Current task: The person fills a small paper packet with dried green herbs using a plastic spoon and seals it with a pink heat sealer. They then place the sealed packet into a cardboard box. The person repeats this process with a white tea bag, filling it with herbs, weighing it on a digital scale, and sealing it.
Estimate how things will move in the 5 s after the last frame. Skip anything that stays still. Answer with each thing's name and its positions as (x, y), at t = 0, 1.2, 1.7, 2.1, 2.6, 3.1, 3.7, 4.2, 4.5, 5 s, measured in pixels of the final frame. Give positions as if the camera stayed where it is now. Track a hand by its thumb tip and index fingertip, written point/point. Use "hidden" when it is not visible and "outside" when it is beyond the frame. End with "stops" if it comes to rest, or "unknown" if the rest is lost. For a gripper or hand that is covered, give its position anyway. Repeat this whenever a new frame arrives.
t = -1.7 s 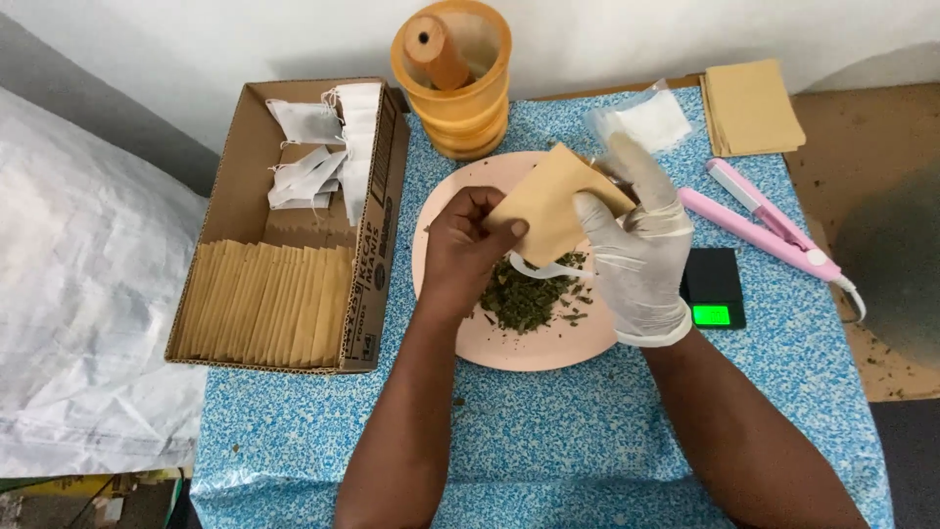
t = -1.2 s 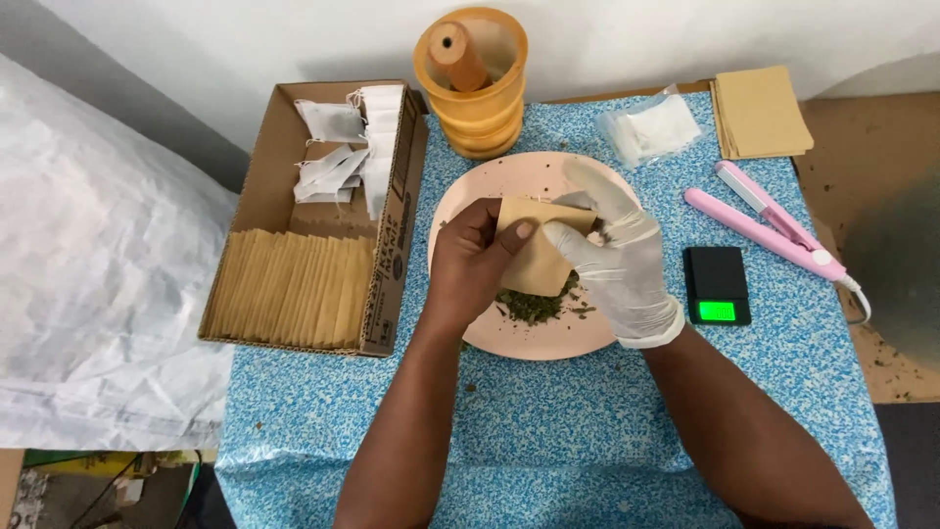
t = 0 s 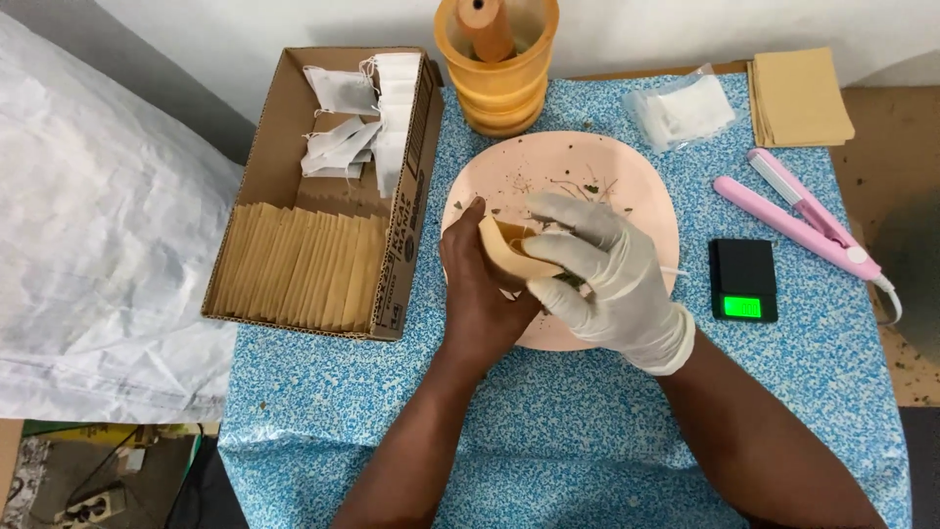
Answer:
brown paper packet: (514, 254) (506, 256) (505, 249) (518, 264) (522, 249) (530, 237) (539, 252) (560, 262) (565, 277) (565, 288)
pink heat sealer: (801, 217) (801, 217) (801, 217) (801, 217) (801, 217) (801, 217) (800, 205) (704, 230) (636, 264) (621, 267)
left hand: (543, 286)/(479, 201) (529, 267)/(475, 216) (531, 272)/(463, 214) (509, 257)/(500, 248) (502, 225)/(502, 221) (511, 215)/(514, 220) (521, 231)/(516, 241) (539, 243)/(536, 254) (546, 259)/(544, 256) (549, 270)/(555, 250)
right hand: (526, 285)/(526, 242) (517, 282)/(514, 247) (526, 251)/(538, 215) (552, 241)/(562, 191) (563, 221)/(574, 163) (778, 174)/(766, 131) (790, 244)/(803, 180) (689, 283)/(694, 177) (634, 314)/(628, 217) (621, 300)/(629, 233)

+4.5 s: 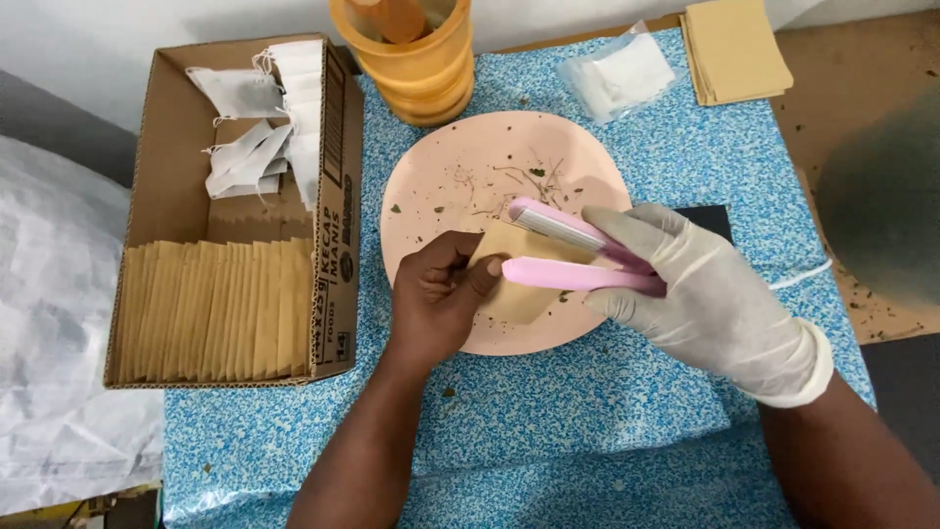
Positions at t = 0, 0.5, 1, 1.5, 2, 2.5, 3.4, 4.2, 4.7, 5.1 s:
brown paper packet: (521, 279) (523, 293) (527, 294) (526, 292) (524, 289) (523, 286) (532, 246) (536, 255) stops
pink heat sealer: (595, 256) (580, 265) (580, 263) (578, 261) (574, 264) (573, 264) (598, 234) (588, 240) stops
left hand: (497, 263)/(496, 258) (502, 275)/(506, 251) (505, 275)/(509, 250) (502, 275)/(505, 247) (503, 273)/(505, 251) (505, 276)/(503, 252) (439, 233)/(441, 222) (485, 259)/(481, 246) stops
right hand: (599, 308)/(580, 204) (584, 299)/(583, 224) (582, 296)/(586, 229) (577, 297)/(586, 232) (580, 284)/(586, 235) (579, 280)/(587, 234) (588, 253)/(608, 197) (588, 258)/(597, 212) stops

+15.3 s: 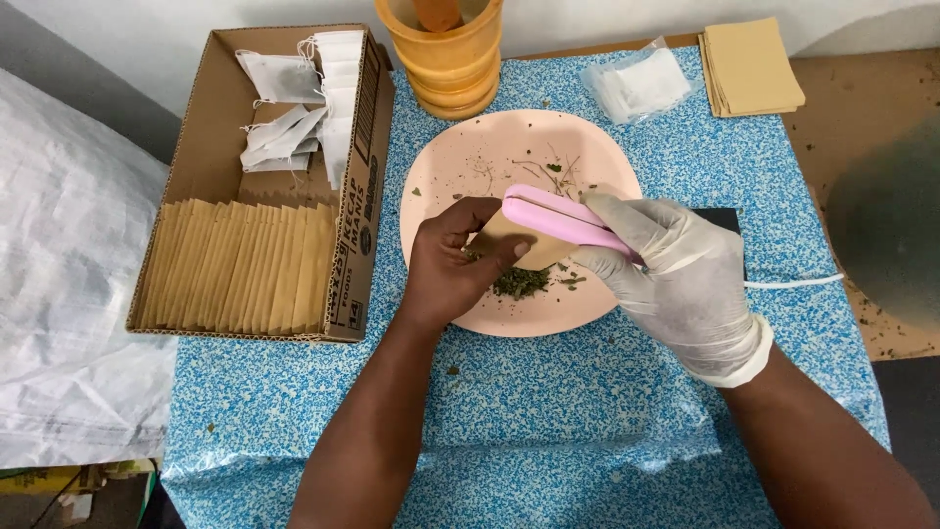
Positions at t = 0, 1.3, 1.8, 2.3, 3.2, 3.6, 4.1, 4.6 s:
brown paper packet: (524, 242) (483, 222) (478, 213) (508, 208) (537, 242) (445, 160) (231, 237) (261, 252)
pink heat sealer: (579, 226) (776, 160) (668, 170) stops
left hand: (524, 245)/(513, 212) (460, 215)/(460, 215) (444, 214)/(446, 209) (494, 200)/(494, 182) (491, 227)/(494, 192) (394, 183)/(375, 158) (202, 269)/(184, 264) (250, 287)/(227, 290)
right hand: (579, 242)/(590, 194) (736, 178)/(773, 138) (732, 147)/(765, 104) (543, 249)/(550, 216) (583, 223)/(583, 189) (592, 207)/(618, 157) (583, 221)/(589, 178) (583, 225)/(587, 183)

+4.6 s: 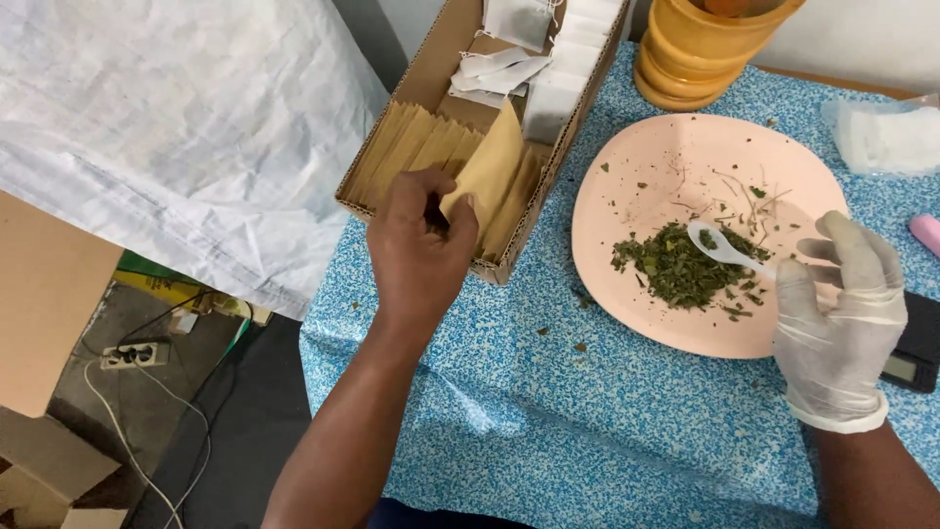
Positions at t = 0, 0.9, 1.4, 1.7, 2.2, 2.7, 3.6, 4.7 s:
left hand: (464, 199)/(450, 194) (540, 175)/(524, 113) (565, 200)/(531, 130) (572, 205)/(532, 123) (573, 217)/(534, 130) (551, 121)/(535, 96) (539, 93)/(565, 75) (577, 35)/(579, 27)
right hand: (791, 260)/(826, 221) (796, 262)/(832, 220) (797, 260)/(830, 221) (795, 260)/(833, 219) (795, 261)/(828, 221) (818, 258)/(846, 220) (815, 282)/(861, 241) (849, 289)/(876, 260)

